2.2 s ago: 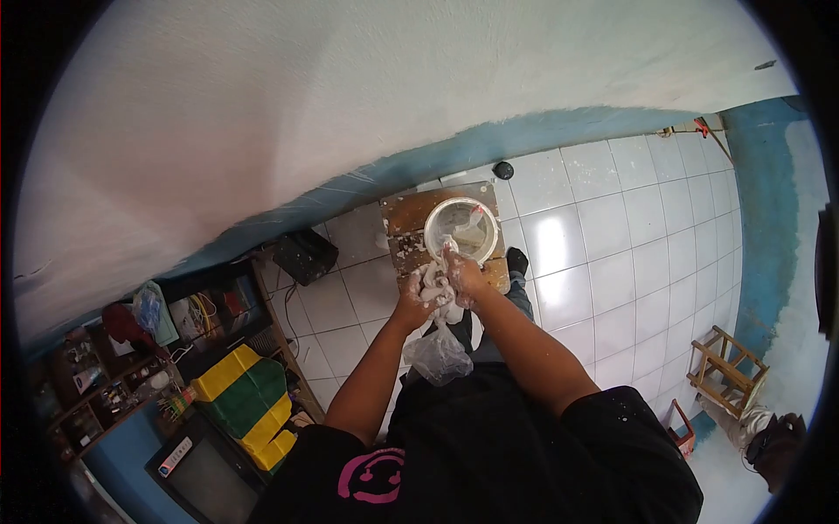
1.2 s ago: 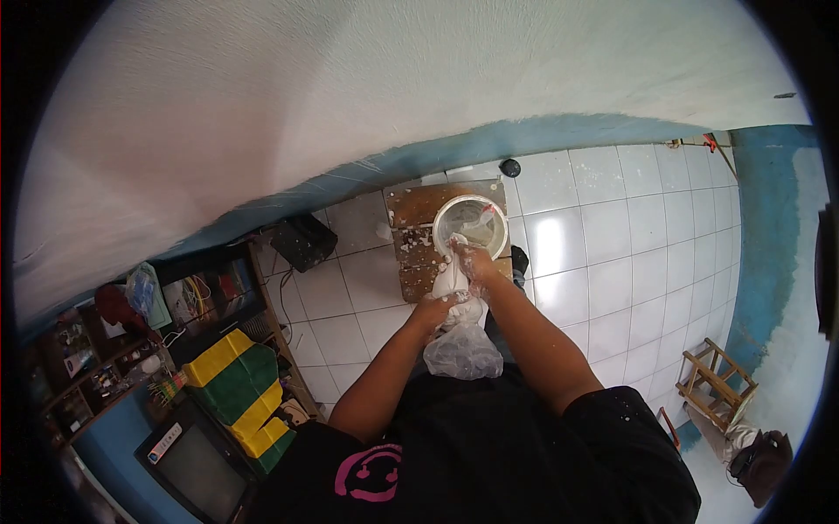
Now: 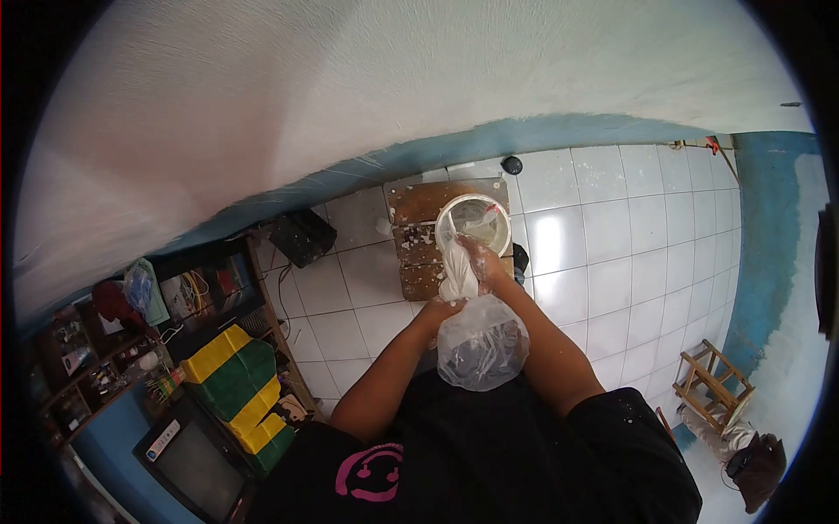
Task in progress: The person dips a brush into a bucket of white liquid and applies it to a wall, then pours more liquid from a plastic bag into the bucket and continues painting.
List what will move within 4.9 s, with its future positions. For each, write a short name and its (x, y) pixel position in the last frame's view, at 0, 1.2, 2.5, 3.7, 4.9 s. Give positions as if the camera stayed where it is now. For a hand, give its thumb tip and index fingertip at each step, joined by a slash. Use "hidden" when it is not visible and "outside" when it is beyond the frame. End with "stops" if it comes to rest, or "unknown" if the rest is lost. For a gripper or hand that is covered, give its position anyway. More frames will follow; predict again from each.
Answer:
left hand: (466, 301)/(470, 297) (478, 326)/(480, 312) (489, 328)/(491, 309) (489, 323)/(489, 307) (485, 331)/(494, 318)
right hand: (461, 236)/(452, 237) (447, 265)/(444, 259) (451, 260)/(447, 255) (451, 257)/(449, 258) (448, 253)/(448, 268)

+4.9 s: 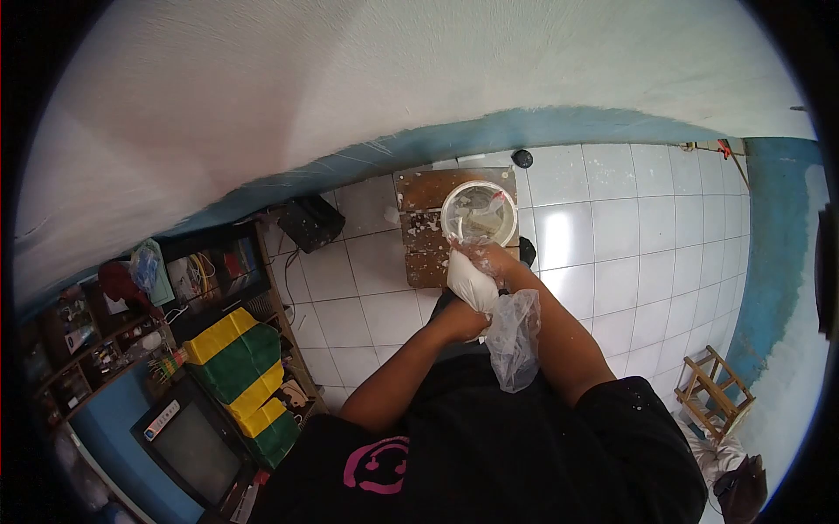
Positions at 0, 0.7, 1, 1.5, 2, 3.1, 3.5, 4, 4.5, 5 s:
clear plastic bag of white paint: (478, 291) (478, 292) (478, 292) (477, 294) (475, 292) (429, 320) (410, 289) (410, 278) (414, 260) (415, 256)
left hand: (487, 319)/(496, 306) (488, 316)/(494, 305) (488, 316)/(495, 306) (489, 321)/(497, 307) (492, 322)/(495, 307) (443, 300)/(451, 298) (419, 283)/(419, 271) (440, 280)/(434, 259) (437, 275)/(431, 260) (429, 272)/(423, 256)
right hand: (452, 237)/(452, 254) (454, 238)/(452, 251) (455, 239)/(459, 253) (457, 237)/(459, 250) (456, 228)/(453, 246) (437, 275)/(441, 269) (431, 274)/(438, 275) (431, 266)/(438, 267) (419, 263)/(429, 261) (425, 261)/(431, 255)

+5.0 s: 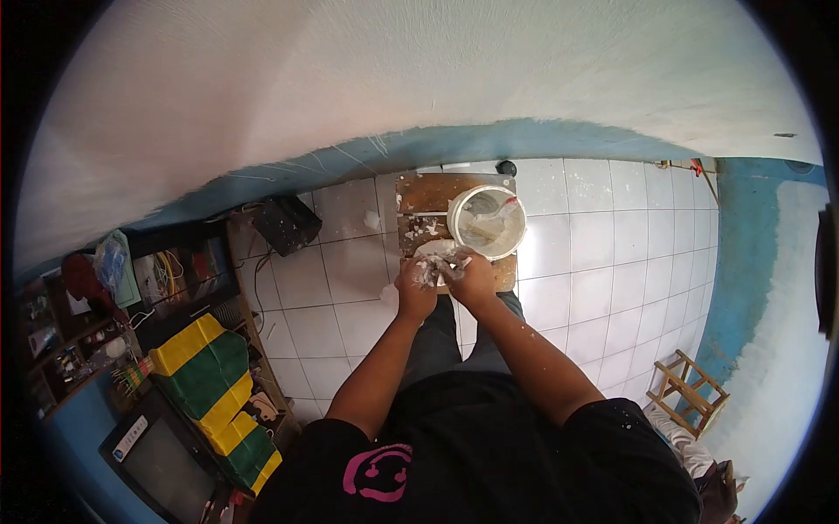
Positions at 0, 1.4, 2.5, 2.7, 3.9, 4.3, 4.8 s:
white plastic bucket: (486, 221) (486, 221) (486, 221) (488, 222) (689, 268) (697, 261) (716, 227)
paintbrush with red-tipped handle: (498, 215) (498, 215) (498, 215) (498, 215) (723, 273) (715, 255) (746, 246)
left hand: (435, 276)/(430, 260) (449, 280)/(449, 269) (434, 269)/(413, 251) (437, 271)/(411, 255) (698, 288)/(672, 252) (706, 275)/(682, 242) (725, 237)/(702, 199)
right hand: (440, 264)/(444, 258) (463, 276)/(462, 271) (517, 244)/(537, 227) (505, 239)/(515, 227) (724, 292)/(725, 282) (722, 264)/(722, 259) (752, 254)/(750, 243)

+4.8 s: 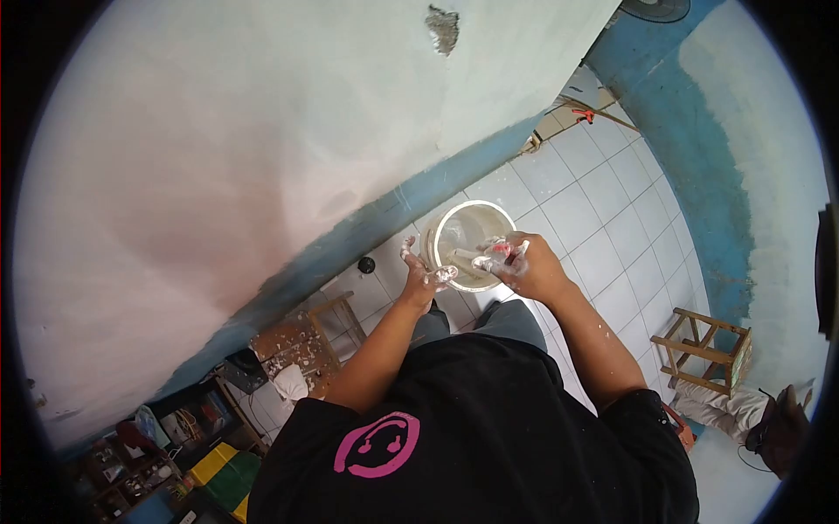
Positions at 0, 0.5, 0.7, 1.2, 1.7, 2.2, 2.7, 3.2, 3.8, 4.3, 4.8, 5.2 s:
white plastic bucket: (471, 245) (566, 195) (590, 181) (593, 172) (588, 168) (575, 165) (574, 153) (529, 151) (409, 215) (416, 213) (417, 210) (429, 206)
paintbrush with red-tipped handle: (485, 257) (604, 179) (612, 170) (601, 172) (598, 166) (611, 152) (625, 144) (616, 100) (542, 74) outside outside (512, 113)
left hand: (450, 268)/(415, 238) (559, 211)/(514, 178) (587, 196)/(542, 165) (594, 187)/(546, 171) (587, 182)/(539, 170) (577, 178)/(532, 167) (580, 163)/(542, 150) (527, 163)/(497, 155) (389, 238)/(370, 228) (392, 236)/(375, 223) (394, 231)/(377, 221) (408, 226)/(392, 217)
right hand: (487, 267)/(490, 248) (605, 187)/(603, 181) (621, 174)/(616, 173) (608, 177)/(606, 174) (605, 172)/(602, 168) (626, 142)/(616, 152) (658, 141)/(644, 146) (660, 117)/(631, 109) (597, 87)/(565, 83) (596, 28)/(566, 20) outside (540, 93)/(525, 100)

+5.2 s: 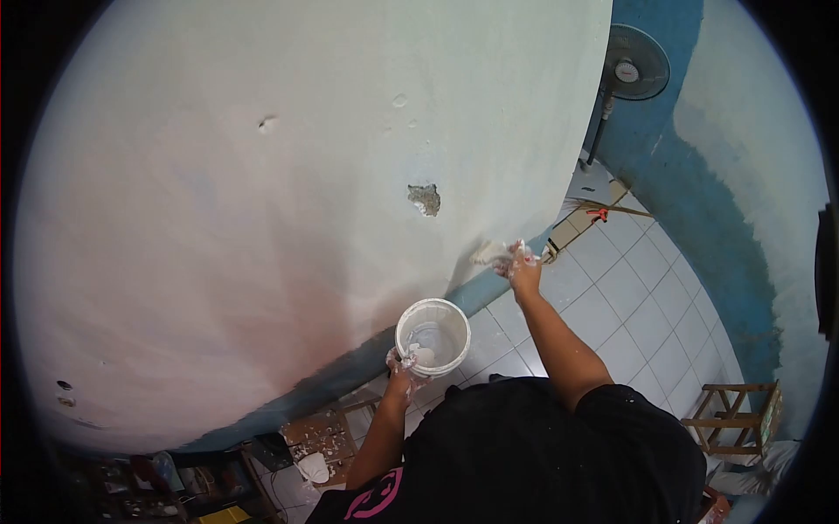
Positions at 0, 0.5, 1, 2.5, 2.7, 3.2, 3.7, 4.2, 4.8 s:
white plastic bucket: (433, 337) (434, 347) (422, 347) (377, 359) (382, 351) (404, 332) (434, 316) (455, 303) (485, 330)
paintbrush with red-tipped handle: (498, 254) (502, 234) (502, 182) (399, 282) (403, 193) (447, 212) (463, 196) (489, 305) (470, 335)
left hand: (412, 355)/(403, 345) (420, 369)/(408, 357) (405, 368)/(403, 357) (351, 380)/(348, 358) (355, 371)/(351, 352) (377, 354)/(370, 337) (408, 336)/(394, 320) (427, 327)/(404, 296) (459, 350)/(443, 324)
right hand: (520, 234)/(509, 240) (526, 247)/(519, 250) (535, 214)/(527, 218) (410, 259)/(411, 269) (440, 179)/(433, 189) (463, 179)/(461, 197) (487, 192)/(479, 193) (497, 304)/(494, 304) (467, 353)/(469, 340)

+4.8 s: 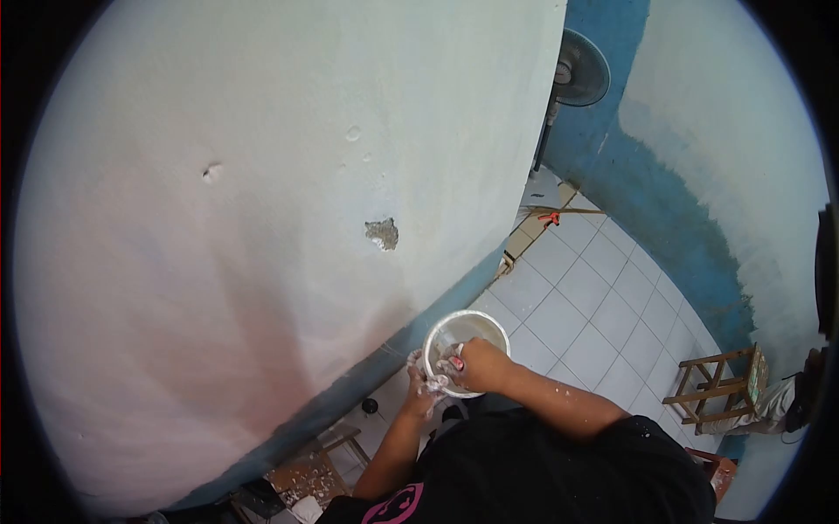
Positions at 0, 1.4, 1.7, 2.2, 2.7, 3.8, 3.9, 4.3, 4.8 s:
white plastic bucket: (465, 351) (551, 209) (549, 212) (532, 214) (515, 230) (492, 253) (496, 249) (494, 254) (501, 249)
paintbrush with red-tipped handle: (454, 359) (556, 205) (555, 209) (586, 170) (590, 54) (557, 129) (574, 68) (541, 180) (564, 131)
left hand: (443, 375)/(420, 351) (554, 226)/(504, 216) (555, 230)/(503, 220) (529, 230)/(490, 226) (506, 244)/(473, 236) (479, 268)/(448, 258) (484, 264)/(452, 252) (484, 271)/(451, 259) (489, 264)/(457, 253)
right hand: (454, 378)/(453, 364) (570, 217)/(559, 209) (565, 222)/(557, 214) (606, 169)/(594, 166) (611, 76)/(605, 68) (577, 129)/(566, 128) (607, 79)/(591, 75) (555, 177)/(548, 174) (578, 141)/(574, 137)

